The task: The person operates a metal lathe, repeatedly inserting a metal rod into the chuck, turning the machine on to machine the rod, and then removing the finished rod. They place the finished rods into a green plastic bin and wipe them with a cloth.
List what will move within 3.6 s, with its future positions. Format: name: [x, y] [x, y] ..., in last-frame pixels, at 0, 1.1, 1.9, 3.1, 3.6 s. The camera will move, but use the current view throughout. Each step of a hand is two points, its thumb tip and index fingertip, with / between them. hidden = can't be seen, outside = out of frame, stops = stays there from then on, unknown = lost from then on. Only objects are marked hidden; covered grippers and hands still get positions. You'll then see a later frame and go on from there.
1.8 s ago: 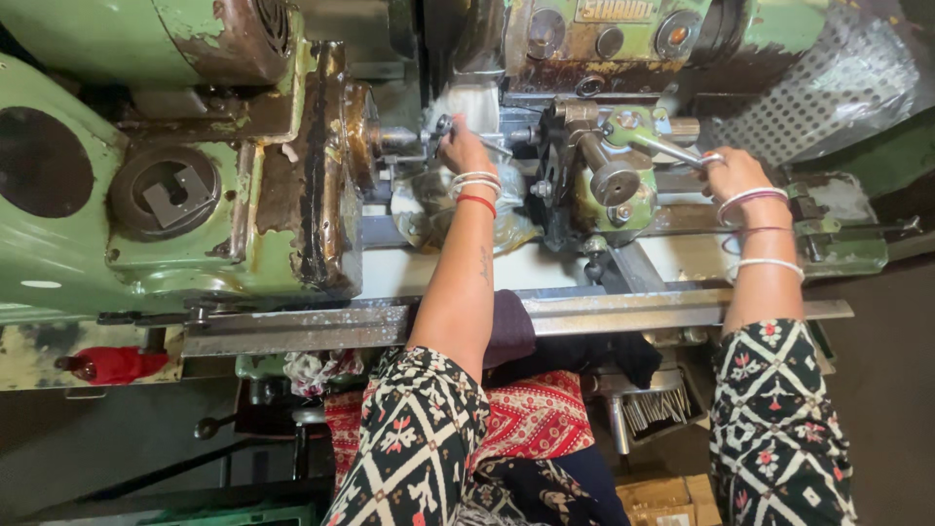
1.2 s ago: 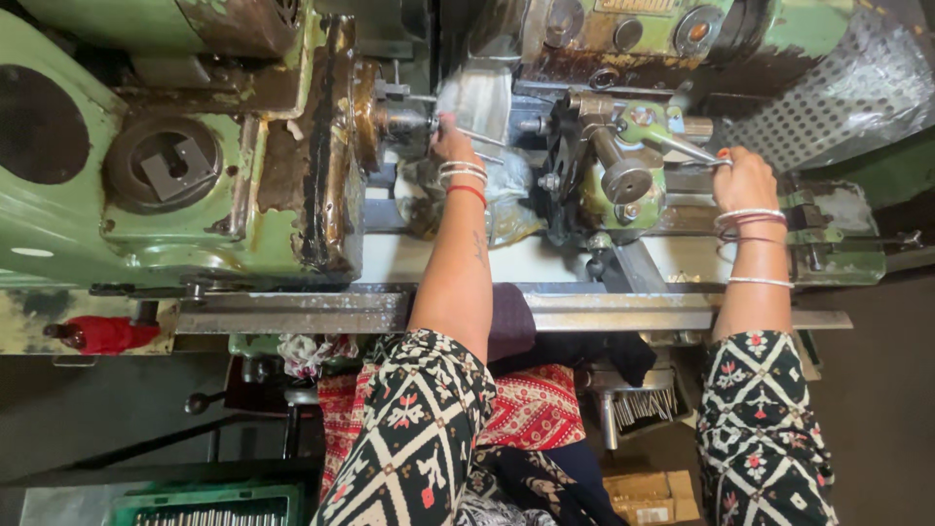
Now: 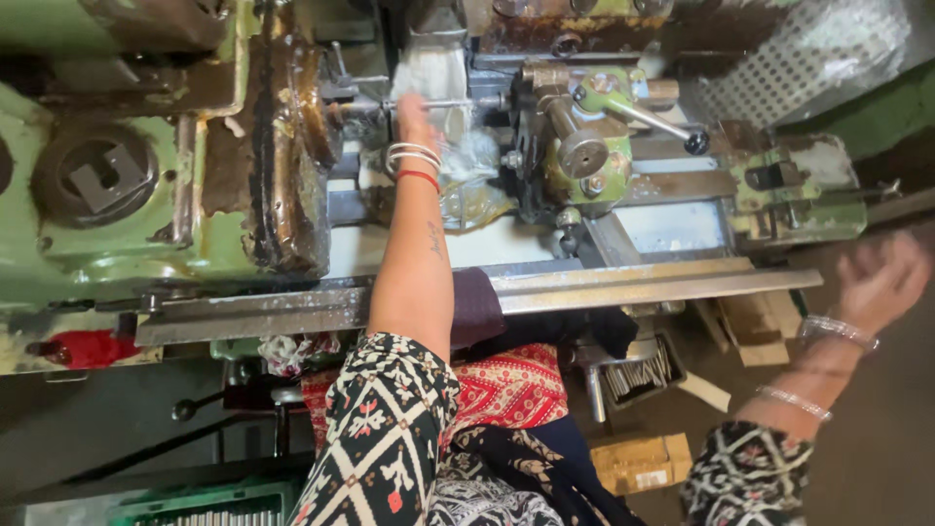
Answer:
small metal lathe dog clamp: [389, 107] [370, 117] stops
small metal lathe dog clamp: hidden [247, 468] [294, 454] [306, 407] [312, 395]
steel rod: hidden [245, 503] [213, 512] outside hidden
steel rod: [434, 104] [417, 114] stops
left hand: [417, 63]/[427, 77] [267, 459]/[240, 460] [297, 471]/[277, 467] outside outside
right hand: [918, 223]/[920, 214] [292, 420]/[297, 418] [312, 436]/[312, 457] [328, 395]/[329, 402] [333, 389]/[336, 391]

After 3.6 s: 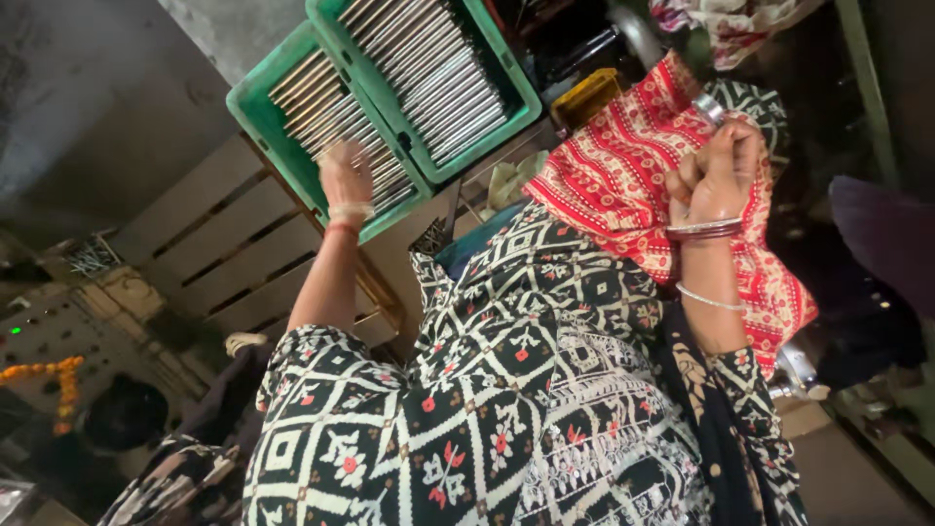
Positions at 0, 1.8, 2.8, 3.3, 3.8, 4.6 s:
small metal lathe dog clamp: [710, 108] [692, 124] [774, 224] [726, 254] [798, 333] outside
steel rod: hidden hidden [698, 249] [773, 272] [881, 306] outside
left hand: [372, 158]/[371, 147] [502, 47]/[500, 12] [764, 236]/[790, 216] [751, 287]/[752, 263] [884, 388]/[871, 356] outside
right hand: [728, 132]/[723, 135] [701, 113]/[688, 126] [799, 257]/[777, 250] [725, 251]/[695, 268] [819, 298]/[779, 329] outside

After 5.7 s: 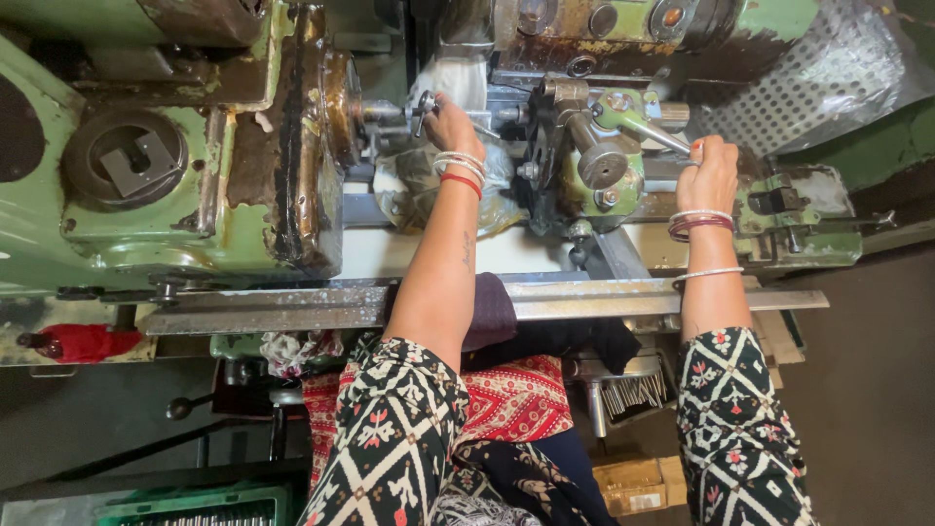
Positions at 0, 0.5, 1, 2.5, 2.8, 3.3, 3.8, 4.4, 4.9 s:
tailstock lever with black knob: [653, 133] [654, 134] [645, 144] [657, 137] [647, 145] [648, 152] [664, 150] stops
small metal lathe dog clamp: [408, 113] [408, 113] hidden hidden hidden hidden hidden hidden [234, 424]
small metal lathe dog clamp: [428, 105] [430, 102] [411, 100] [404, 116] [404, 115] [404, 119] [406, 121] [425, 128] hidden
steel rod: [467, 114] [467, 114] hidden [458, 129] [461, 129] [458, 132] [463, 148] [496, 148] [357, 341]
steel rod: [465, 124] [466, 122] [451, 110] [446, 119] [447, 117] [447, 121] [450, 122] [481, 129] hidden
left hand: [428, 77]/[436, 88] [432, 72]/[440, 82] [411, 57]/[418, 65] [403, 78]/[416, 82] [403, 81]/[419, 85] [402, 86]/[424, 86] [435, 90]/[437, 93] [498, 149]/[471, 120] [247, 425]/[218, 421]
right hand: [700, 154]/[697, 139] [697, 151]/[695, 136] [681, 162]/[689, 164] [698, 158]/[693, 140] [681, 183]/[686, 172] [680, 179]/[684, 175] [817, 217]/[829, 190] [700, 337]/[720, 316] [445, 405]/[446, 403]

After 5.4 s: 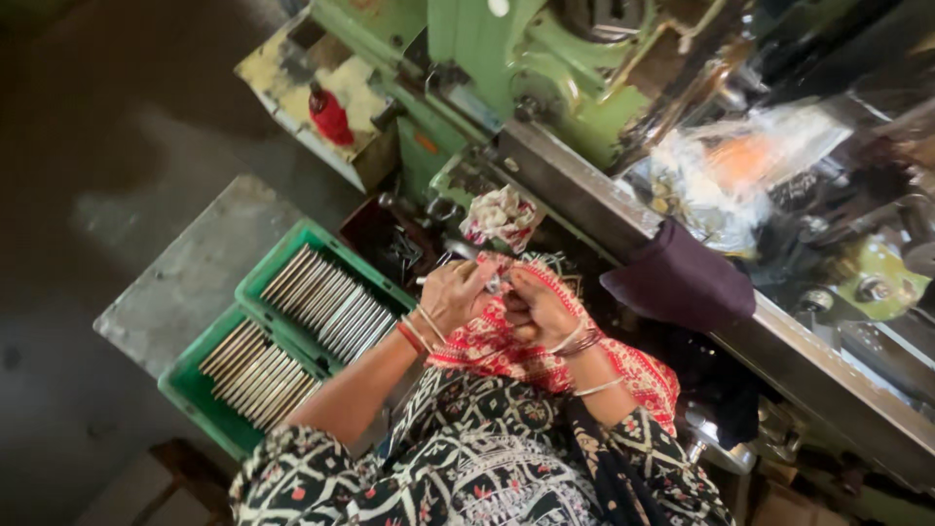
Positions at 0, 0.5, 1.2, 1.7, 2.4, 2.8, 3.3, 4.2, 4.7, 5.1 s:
small metal lathe dog clamp: [494, 283] [511, 309] [504, 262] [542, 246] [548, 254] [548, 255] [548, 257] [549, 279] [553, 288] [541, 278]
steel rod: [446, 281] hidden hidden [503, 282] [303, 306] hidden hidden hidden hidden hidden
steel rod: hidden hidden hidden hidden hidden hidden [303, 427] [541, 300] stops
left hand: [491, 292]/[491, 263] [503, 305]/[507, 282] [515, 266]/[494, 236] [521, 295]/[498, 279] [302, 305]/[313, 298] [309, 422]/[318, 402] [317, 435]/[327, 420] [551, 296]/[555, 263] [561, 295]/[559, 274] [564, 283]/[546, 274]
right hand: [517, 276]/[516, 291] [518, 306]/[518, 315] [520, 265]/[512, 266] [563, 260]/[557, 262] [559, 270]/[559, 273] [560, 268]/[560, 273] [560, 272]/[558, 274] [557, 295]/[548, 303] [582, 297]/[578, 295] [561, 288]/[545, 287]

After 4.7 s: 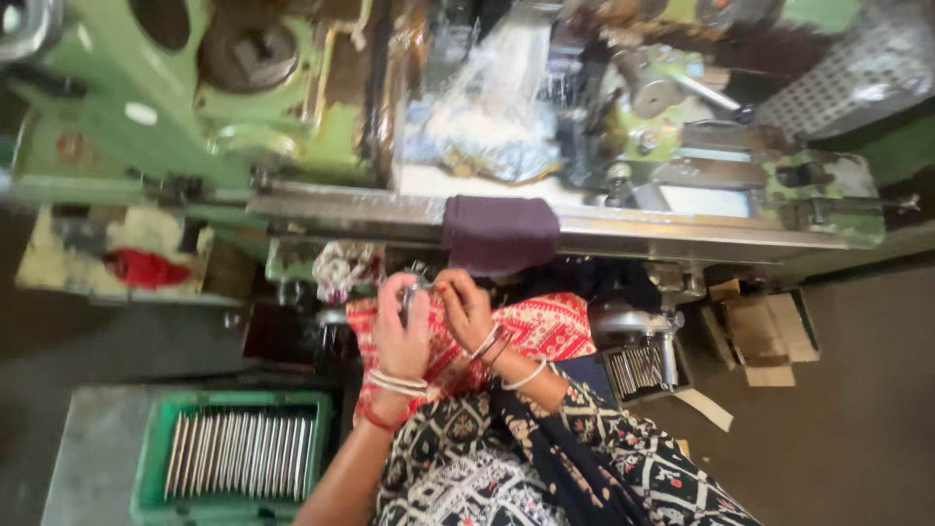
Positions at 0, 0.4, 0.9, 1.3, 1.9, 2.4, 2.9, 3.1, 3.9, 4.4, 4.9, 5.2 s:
small metal lathe dog clamp: [411, 294] [402, 286] [439, 309] [470, 118] [503, 52] [491, 47] [491, 44] [492, 46] [487, 39] [489, 38] [476, 54] [475, 55]
steel rod: hidden [530, 44] [530, 44] [530, 44] [530, 44] [530, 44] [530, 44] [530, 44] hidden hidden hidden [528, 64]
steel rod: [406, 314] [400, 311] [391, 307] [472, 129] [535, 81] [523, 69] [526, 67] [526, 67] [519, 58] [523, 55] [506, 64] [511, 61]
left hand: [419, 296]/[404, 278] [424, 279]/[402, 282] [453, 292]/[437, 292] [541, 88]/[532, 80] [517, 11]/[521, 37] [500, 6]/[503, 35] [499, 7]/[499, 32] [500, 8]/[507, 29] outside/[508, 12] outside/[504, 2] [487, 12]/[491, 26] [478, 6]/[489, 15]
right hand: [444, 281]/[442, 282] [431, 281]/[419, 288] [452, 287]/[455, 311] [660, 202]/[665, 206] [739, 82]/[741, 75] [733, 86]/[739, 80] [737, 82]/[742, 74] [738, 82]/[742, 76] [739, 76]/[736, 76] [727, 111]/[732, 100] [738, 85]/[739, 75] [741, 77]/[740, 75]

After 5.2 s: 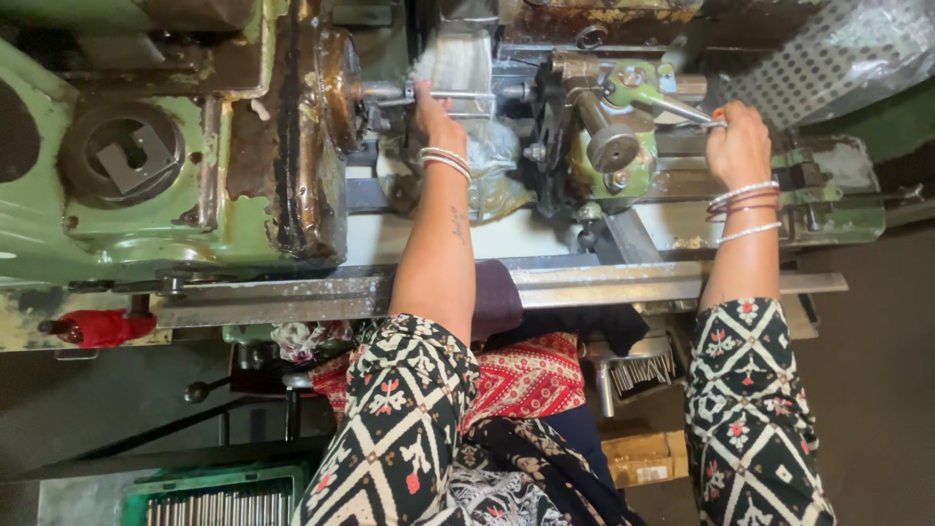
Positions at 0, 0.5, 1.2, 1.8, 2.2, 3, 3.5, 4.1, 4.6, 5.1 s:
small metal lathe dog clamp: hidden hidden hidden [192, 462] [274, 447] [327, 461] [323, 385] [342, 371] [339, 365] [344, 375]
steel rod: [465, 115] [469, 118] hidden hidden [243, 525] [231, 518] [266, 503] outside hidden hidden
left hand: [400, 50]/[418, 53] [399, 48]/[417, 46] [516, 126]/[513, 124] [208, 441]/[194, 449] [281, 449]/[247, 443] [310, 480]/[297, 464] [301, 471]/[287, 462] outside outside outside
right hand: [715, 106]/[714, 101] [720, 139]/[718, 112] [700, 300]/[711, 272] [423, 391]/[418, 384] [289, 419]/[292, 424] [324, 438]/[322, 450] [346, 383]/[348, 386] [358, 369]/[363, 372] [357, 365]/[364, 368] [362, 374]/[368, 374]

